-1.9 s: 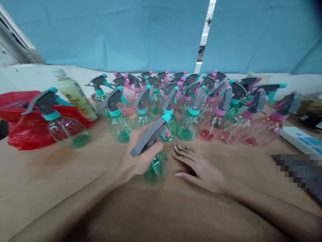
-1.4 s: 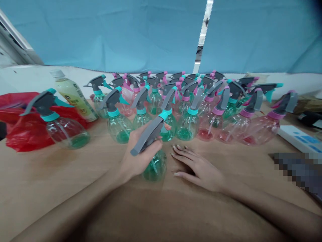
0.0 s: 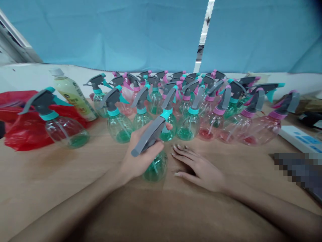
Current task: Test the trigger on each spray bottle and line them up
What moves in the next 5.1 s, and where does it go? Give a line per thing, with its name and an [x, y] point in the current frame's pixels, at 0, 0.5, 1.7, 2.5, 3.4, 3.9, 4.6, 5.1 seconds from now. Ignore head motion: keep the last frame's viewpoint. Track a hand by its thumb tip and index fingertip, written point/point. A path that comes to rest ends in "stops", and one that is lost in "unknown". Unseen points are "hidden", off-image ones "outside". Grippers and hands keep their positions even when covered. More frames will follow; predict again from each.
left hand: [161, 141]/[169, 127] [161, 142]/[169, 129] [159, 142]/[168, 130] [160, 142]/[169, 126] [159, 143]/[169, 130] [159, 143]/[165, 140] [160, 138]/[166, 128] [166, 137]/[163, 125]

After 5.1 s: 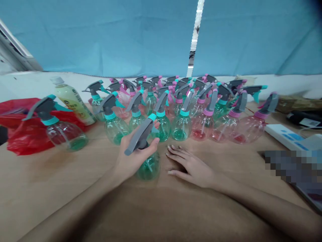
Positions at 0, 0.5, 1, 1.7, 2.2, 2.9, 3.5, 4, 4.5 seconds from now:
green spray bottle with grey trigger head: [146, 155] [147, 155] [141, 158] [81, 151] [87, 139] [89, 133] [90, 129] stops
green spray bottle with grey trigger head: [115, 124] [115, 124] [115, 124] [115, 124] [114, 129] [117, 127] [113, 136] [107, 176] [126, 191]
left hand: [157, 138]/[156, 127] [159, 143]/[152, 142] [147, 161]/[141, 152] [82, 153]/[75, 146] [87, 139]/[81, 131] [90, 132]/[84, 125] [76, 141]/[66, 127] [111, 166]/[109, 142] [130, 169]/[133, 147]
right hand: [171, 175]/[166, 154] [172, 175]/[166, 154] [170, 174]/[167, 156] [112, 146]/[114, 132] [106, 134]/[116, 116] [106, 131]/[118, 116] [101, 143]/[115, 126] [98, 189]/[108, 165] [111, 216]/[126, 171]

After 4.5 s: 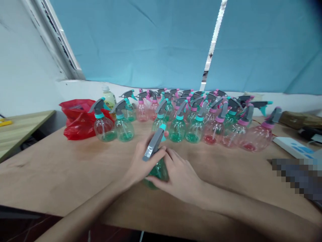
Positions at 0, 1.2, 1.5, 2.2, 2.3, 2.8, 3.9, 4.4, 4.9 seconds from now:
green spray bottle with grey trigger head: [156, 166] [167, 147] [168, 144] stops
left hand: [164, 147]/[165, 133] [174, 134]/[179, 132] [174, 132]/[180, 124] [174, 132]/[179, 121] [174, 132]/[179, 122] [174, 132]/[179, 122] [174, 133]/[179, 123] [174, 134]/[181, 126] unknown

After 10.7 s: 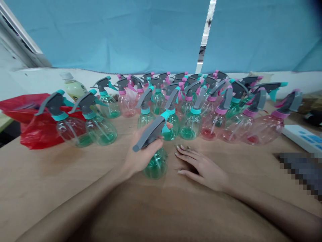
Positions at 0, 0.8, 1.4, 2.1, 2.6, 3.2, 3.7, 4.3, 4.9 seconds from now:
green spray bottle with grey trigger head: [153, 154] [154, 154] [154, 154] [154, 154] [154, 154] [155, 155] [155, 154] [154, 154] [115, 144]
left hand: [161, 140]/[168, 137] [162, 138]/[171, 132] [162, 138]/[171, 133] [161, 139]/[167, 139] unknown

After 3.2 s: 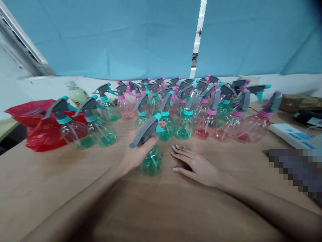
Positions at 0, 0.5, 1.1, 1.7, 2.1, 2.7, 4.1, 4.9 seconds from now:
green spray bottle with grey trigger head: [150, 153] [150, 152] [150, 153] [116, 144] [118, 132] [121, 127] stops
green spray bottle with grey trigger head: [143, 120] [143, 120] [143, 120] [143, 120] [143, 124] [146, 123] [142, 164] [150, 164]
left hand: [158, 136]/[161, 133] [157, 136]/[159, 134] [156, 157]/[150, 141] [119, 149]/[112, 138] [122, 135]/[113, 123] [123, 129]/[115, 117] [152, 150]/[144, 125] [158, 146]/[164, 132]
right hand: [176, 172]/[170, 153] [176, 172]/[170, 154] [176, 172]/[170, 154] [147, 142]/[147, 130] [138, 129]/[146, 112] [137, 127]/[146, 116] [134, 176]/[142, 152] [176, 183]/[173, 156]

